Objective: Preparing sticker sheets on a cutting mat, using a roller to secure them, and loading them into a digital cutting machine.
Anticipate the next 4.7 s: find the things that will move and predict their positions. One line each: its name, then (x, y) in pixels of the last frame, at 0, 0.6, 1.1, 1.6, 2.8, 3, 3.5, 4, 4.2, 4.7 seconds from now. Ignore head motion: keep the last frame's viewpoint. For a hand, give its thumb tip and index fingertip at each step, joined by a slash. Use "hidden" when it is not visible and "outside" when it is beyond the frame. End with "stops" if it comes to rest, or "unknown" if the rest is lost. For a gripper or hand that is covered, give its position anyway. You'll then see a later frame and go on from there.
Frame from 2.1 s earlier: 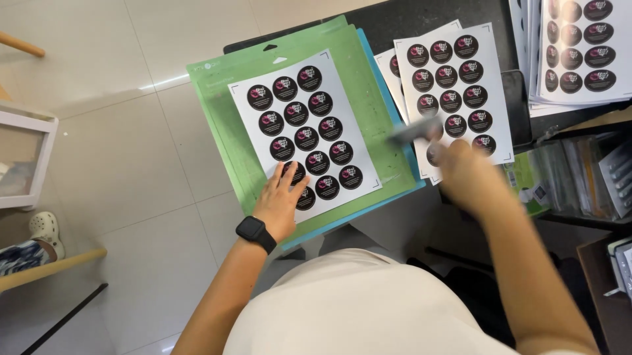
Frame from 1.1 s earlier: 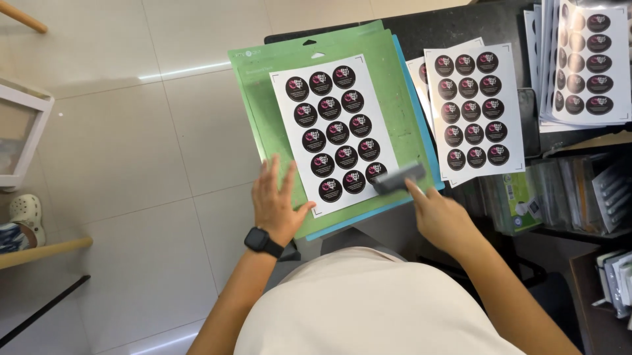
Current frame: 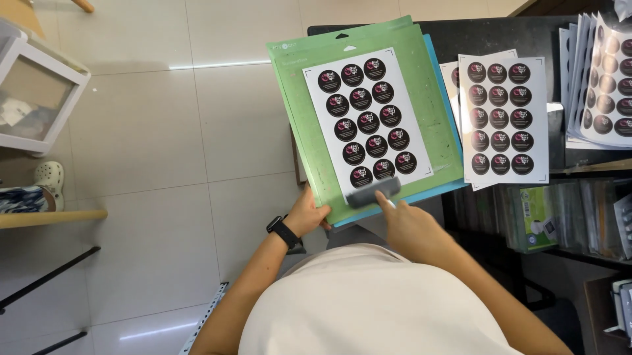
gray hand roller: (375, 194) (314, 60) (398, 206) (365, 66) (444, 100) (556, 97) (613, 100) stops
left hand: (329, 205)/(321, 176) (326, 207)/(311, 178) (325, 209)/(318, 186) (328, 208)/(321, 187) (312, 204)/(306, 178) (304, 187)/(291, 151) (474, 166)/(459, 140) (475, 160)/(461, 123) (467, 157)/(453, 122) (539, 171)/(530, 132)
right hand: (398, 218)/(381, 187) (329, 90)/(321, 74) (420, 228)/(404, 204) (381, 92)/(368, 71) (450, 134)/(458, 99) (541, 125)/(560, 103) (587, 126)/(611, 108) outside outside outside

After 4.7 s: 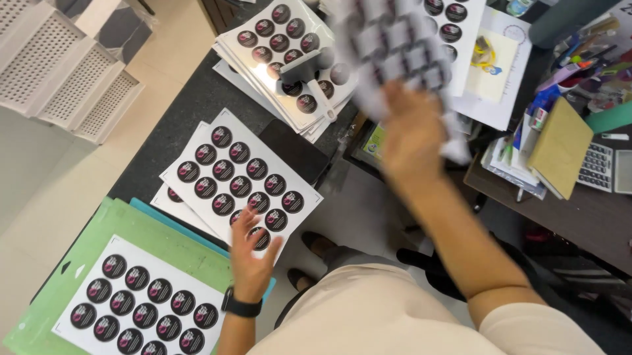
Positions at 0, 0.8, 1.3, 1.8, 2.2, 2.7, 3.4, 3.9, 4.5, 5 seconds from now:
sheet of round black stickers: (397, 54) (183, 247) (189, 249) (195, 255) (203, 262) (195, 260) stops
sheet of round black stickers: (452, 20) (429, 22) (451, 7) (416, 43) (391, 68) hidden hidden hidden hidden hidden
left hand: (276, 235)/(242, 210) (154, 274)/(149, 261) (151, 273)/(154, 264) (157, 277)/(161, 268) (164, 287)/(168, 277) (206, 313)/(204, 306) (239, 333)/(233, 321) (238, 332)/(234, 322) (236, 336)/(233, 323) (243, 335)/(235, 321)
right hand: (392, 107)/(390, 86) (394, 92)/(402, 55) (508, 18)/(486, 3) unknown

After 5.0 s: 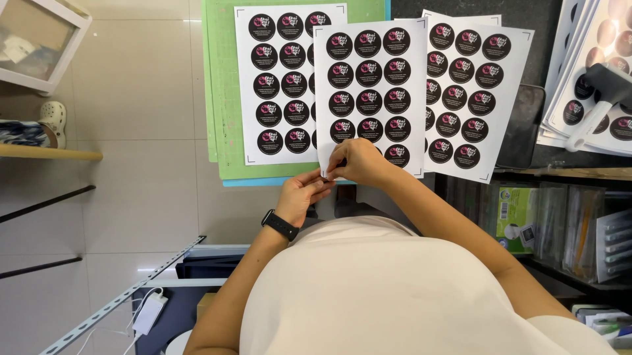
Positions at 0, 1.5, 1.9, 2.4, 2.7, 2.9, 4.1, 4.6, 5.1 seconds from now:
white sticker waste with round holes: hidden hidden hidden hidden (339, 160) (343, 143) (356, 103) (367, 99) (363, 98)
left hand: (324, 183)/(324, 168) (327, 181)/(327, 171) (329, 180)/(327, 171) (326, 178)/(323, 170) (320, 177)/(320, 171) (316, 176)/(323, 167) (313, 148)/(295, 124) (348, 166)/(339, 144) (351, 159)/(336, 141)
right hand: (331, 177)/(329, 172) (329, 177)/(327, 171) (329, 177)/(328, 169) (332, 171)/(332, 168) (349, 157)/(346, 151) (365, 145)/(356, 145) (361, 144)/(386, 96) (375, 122)/(368, 126) (363, 120)/(357, 126)

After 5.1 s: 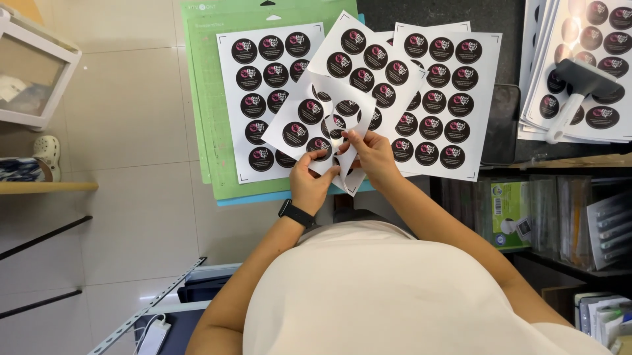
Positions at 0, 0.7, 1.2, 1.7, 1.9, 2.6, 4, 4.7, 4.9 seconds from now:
sheet of round black stickers: (342, 108) (329, 103) (327, 123) (319, 132) (312, 138) (294, 136) (272, 105) stops
white sticker waste with round holes: (346, 110) (342, 99) (357, 102) (379, 100) (387, 90) (425, 73) (381, 136) (460, 108) (476, 134)
left hand: (340, 169)/(324, 153) (322, 167)/(310, 150) (303, 178)/(295, 156) (272, 186)/(270, 163) (268, 186)/(267, 166) (247, 187)/(246, 165) (303, 51)/(394, 65) (381, 51)/(483, 51) (375, 65)/(436, 101)
right hand: (348, 131)/(343, 137) (359, 148)/(364, 125) (387, 121)/(388, 106) (406, 97)/(405, 79) (420, 79)/(421, 73) (473, 53)/(475, 45) (413, 206)/(386, 185) (522, 137)/(534, 110) (562, 132)/(565, 112)

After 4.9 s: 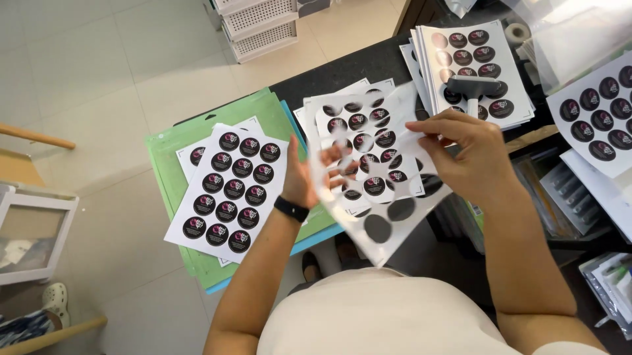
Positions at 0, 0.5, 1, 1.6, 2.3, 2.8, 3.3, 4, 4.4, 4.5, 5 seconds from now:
sheet of round black stickers: (233, 189) (233, 189) (233, 189) (233, 189) (233, 189) (233, 189) (233, 189) (241, 201) (247, 196) (248, 187) (287, 135)
white sticker waste with round holes: (373, 163) (377, 137) (373, 141) (369, 149) (412, 36) outside outside hidden hidden hidden hidden
left hand: (285, 139)/(345, 147) (328, 164)/(326, 169) (330, 179)/(300, 143) (345, 174)/(352, 157) (360, 143)/(365, 137) (351, 171)/(337, 163) (237, 203)/(209, 203) (193, 237)/(166, 232) (187, 246)/(183, 240) (189, 242)/(184, 231) (285, 216)/(270, 199)
right hand: (419, 143)/(410, 130) (430, 141)/(420, 122) (437, 132)/(435, 129) (377, 154)/(364, 148) (441, 41)/(427, 35) (446, 6)/outside (448, 1)/outside (408, 147)/(419, 138) (381, 163)/(387, 152) (342, 187)/(348, 182) (354, 171)/(353, 159)

